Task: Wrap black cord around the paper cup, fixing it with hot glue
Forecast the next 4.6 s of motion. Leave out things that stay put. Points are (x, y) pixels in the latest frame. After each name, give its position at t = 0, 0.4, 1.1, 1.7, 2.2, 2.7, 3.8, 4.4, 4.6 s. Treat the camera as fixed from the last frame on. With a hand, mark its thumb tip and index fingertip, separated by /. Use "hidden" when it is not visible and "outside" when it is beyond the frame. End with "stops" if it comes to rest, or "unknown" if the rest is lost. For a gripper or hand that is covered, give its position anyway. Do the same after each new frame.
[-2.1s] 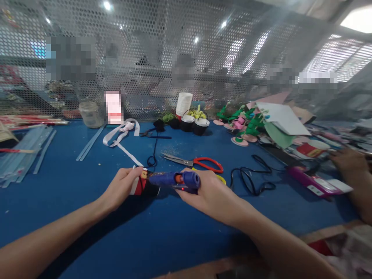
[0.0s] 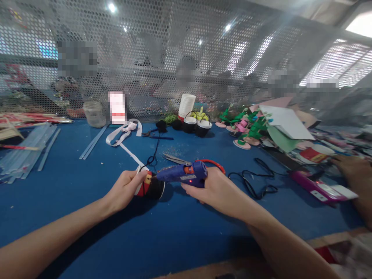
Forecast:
red and white paper cup wrapped in black cord: (151, 187) (151, 186) (150, 186) (148, 185) (148, 184) (148, 184) (151, 185) (152, 185) (155, 192)
blue hot glue gun: (185, 173) (186, 172) (185, 178) (183, 184) (180, 191) (182, 186) (199, 139) (190, 142) (198, 147)
left hand: (149, 171)/(142, 188) (149, 172)/(140, 190) (149, 169)/(146, 188) (148, 169)/(147, 188) (149, 168)/(147, 187) (149, 168)/(147, 187) (148, 168)/(146, 188) (149, 170)/(146, 189) (153, 179)/(145, 199)
right hand: (184, 183)/(187, 186) (183, 182)/(188, 185) (187, 188)/(191, 193) (187, 192)/(192, 196) (187, 196)/(192, 201) (187, 194)/(191, 199) (197, 138)/(200, 148) (185, 141)/(189, 146) unknown

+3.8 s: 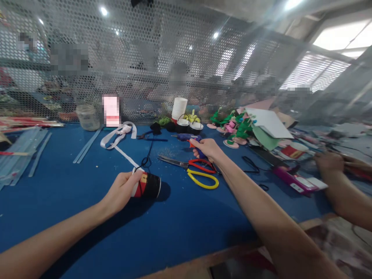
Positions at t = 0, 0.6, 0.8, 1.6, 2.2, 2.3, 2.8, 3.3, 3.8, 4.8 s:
red and white paper cup wrapped in black cord: (147, 185) (148, 186) (152, 192) (152, 194) (156, 197) (156, 197) (156, 197) (154, 198) (149, 175) (149, 182)
blue hot glue gun: (192, 140) (183, 144) (190, 147) stops
black cord: (147, 159) (147, 159) (147, 159) (163, 159) (159, 163) (159, 163) (157, 164) (156, 165) (158, 152) (147, 156)
left hand: (144, 169)/(143, 188) (145, 171)/(143, 190) (149, 180)/(142, 200) (152, 180)/(151, 192) (153, 186)/(145, 204) (153, 186)/(144, 204) (152, 188)/(142, 207) (151, 188)/(141, 206) (145, 175)/(147, 187) (158, 174)/(149, 182)
right hand: (190, 139)/(193, 149) (179, 143)/(183, 147) unknown

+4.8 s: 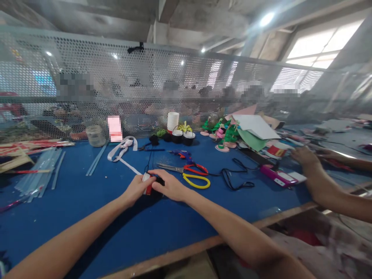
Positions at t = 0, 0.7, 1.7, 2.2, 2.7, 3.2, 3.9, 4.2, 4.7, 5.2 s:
blue hot glue gun: (184, 155) (184, 155) (180, 143) (173, 166) (171, 176) (171, 180) stops
left hand: (158, 179)/(152, 185) (155, 174)/(153, 184) (156, 176)/(151, 191) (150, 170)/(147, 182) stops
right hand: (152, 183)/(149, 173) (158, 172)/(149, 170) (182, 148)/(183, 147) (172, 174)/(172, 179) (173, 182)/(175, 184) (175, 184)/(177, 187) stops

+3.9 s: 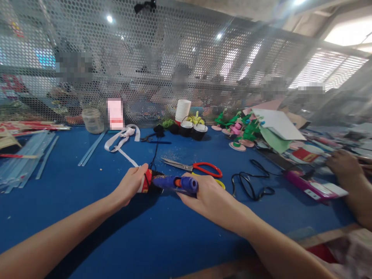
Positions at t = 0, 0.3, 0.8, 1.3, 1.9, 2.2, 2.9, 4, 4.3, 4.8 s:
blue hot glue gun: (177, 184) (177, 184) (178, 182) (178, 184) (181, 182) (182, 179) (184, 173) (185, 173) (185, 175) (185, 176)
left hand: (150, 164)/(152, 180) (151, 164)/(152, 180) (151, 165)/(151, 180) (151, 164)/(151, 181) (153, 166)/(152, 183) (152, 167)/(150, 184) stops
right hand: (183, 191)/(186, 195) (184, 192)/(186, 196) (186, 192)/(188, 195) (186, 191)/(188, 195) (186, 190)/(190, 194) (186, 188)/(195, 193) (187, 184)/(196, 187) (188, 184)/(198, 187) (189, 186)/(201, 189) (190, 188)/(202, 192)

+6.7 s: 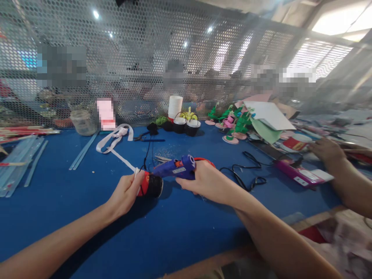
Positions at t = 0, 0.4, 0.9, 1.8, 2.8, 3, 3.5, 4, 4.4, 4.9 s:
red and white paper cup wrapped in black cord: (150, 184) (150, 184) (150, 184) (149, 184) (153, 191) (155, 194) (160, 197) (161, 197) (160, 197) (156, 191)
blue hot glue gun: (177, 167) (179, 169) (182, 159) (185, 146) (193, 149) stops
black cord: (147, 157) (147, 157) (147, 157) (147, 157) (164, 162) (165, 162) (163, 164) (160, 164) (158, 165) (157, 165)
left hand: (145, 171)/(143, 188) (145, 171)/(146, 188) (145, 171)/(143, 188) (145, 172)/(141, 188) (152, 173)/(151, 188) (155, 176)/(152, 190) (158, 183)/(154, 200) (157, 187)/(148, 206) (156, 189)/(147, 206) (152, 177)/(152, 192)
right hand: (179, 180)/(184, 185) (180, 180)/(182, 184) (183, 173)/(184, 178) (182, 144)/(186, 149) (163, 154)/(165, 159) (164, 155)/(167, 160) (161, 161)/(165, 167) (158, 168)/(162, 174) (156, 174)/(159, 178) (158, 166)/(161, 175)

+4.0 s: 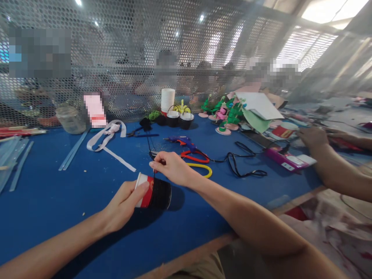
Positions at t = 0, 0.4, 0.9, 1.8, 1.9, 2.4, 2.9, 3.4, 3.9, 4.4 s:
red and white paper cup wrapped in black cord: (154, 192) (153, 192) (149, 187) (141, 173) (141, 173) (141, 173) (142, 171) (142, 183) stops
blue hot glue gun: (185, 142) (185, 142) (185, 142) (185, 142) (185, 142) (185, 142) (185, 142) (185, 142) (181, 141) (176, 128)
black cord: (153, 159) (151, 160) (150, 160) (147, 150) (147, 150) (147, 149) (145, 151) (135, 156) (137, 152) (137, 152)
left hand: (150, 183)/(142, 201) (148, 184)/(140, 202) (144, 173)/(145, 188) (138, 166)/(145, 167) (138, 166)/(144, 169) (136, 166)/(144, 167) (136, 170)/(140, 178) (140, 169)/(142, 183) (141, 170)/(136, 185) (140, 171)/(133, 187)
right hand: (151, 163)/(155, 169) (149, 169)/(153, 174) (151, 161)/(154, 170) (147, 174)/(146, 159) (147, 175)/(146, 159) (146, 174)/(146, 157) (147, 170)/(145, 162) (139, 208)/(133, 173) (179, 135)/(181, 136) (180, 142)/(181, 139)

